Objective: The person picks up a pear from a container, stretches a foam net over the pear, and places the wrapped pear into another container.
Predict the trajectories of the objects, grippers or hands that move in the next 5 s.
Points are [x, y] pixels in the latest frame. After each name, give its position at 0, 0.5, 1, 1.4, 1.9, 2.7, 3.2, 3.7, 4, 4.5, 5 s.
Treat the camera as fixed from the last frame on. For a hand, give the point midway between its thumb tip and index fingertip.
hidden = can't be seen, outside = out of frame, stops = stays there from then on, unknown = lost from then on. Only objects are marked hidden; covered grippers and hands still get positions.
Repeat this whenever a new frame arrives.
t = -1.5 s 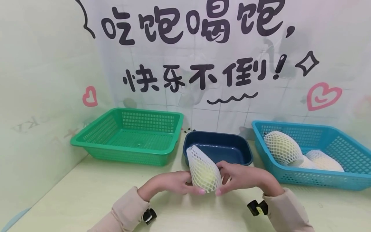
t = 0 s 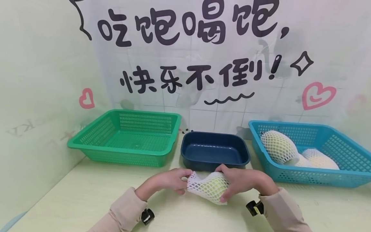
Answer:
pale green pear in white foam net: [212, 187] [212, 186] [212, 186] [212, 186] [211, 187] [211, 187] [212, 187] [209, 185] [209, 185] [222, 173] [253, 139]
left hand: [185, 185] [187, 185] [188, 187] [191, 187] [193, 185] [192, 187] [189, 189] [188, 187] [190, 185] [190, 179] [193, 179]
right hand: [212, 185] [213, 185] [216, 185] [219, 185] [207, 184] [208, 184] [208, 184] [205, 184] [206, 184] [218, 170] [248, 137]

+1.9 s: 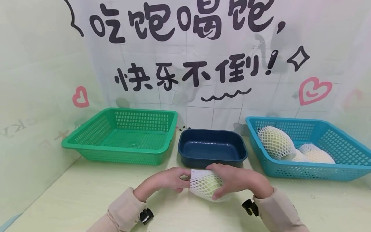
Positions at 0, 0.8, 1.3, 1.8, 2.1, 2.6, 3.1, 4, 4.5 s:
pale green pear in white foam net: [209, 184] [209, 184] [210, 184] [207, 183] [207, 182] [220, 170] [250, 135] [287, 138] [305, 140]
left hand: [191, 183] [190, 185] [187, 187] [186, 185] [188, 183] [188, 177] [191, 177] [193, 170] [191, 168]
right hand: [204, 182] [206, 182] [206, 181] [203, 181] [204, 182] [216, 168] [246, 134] unknown

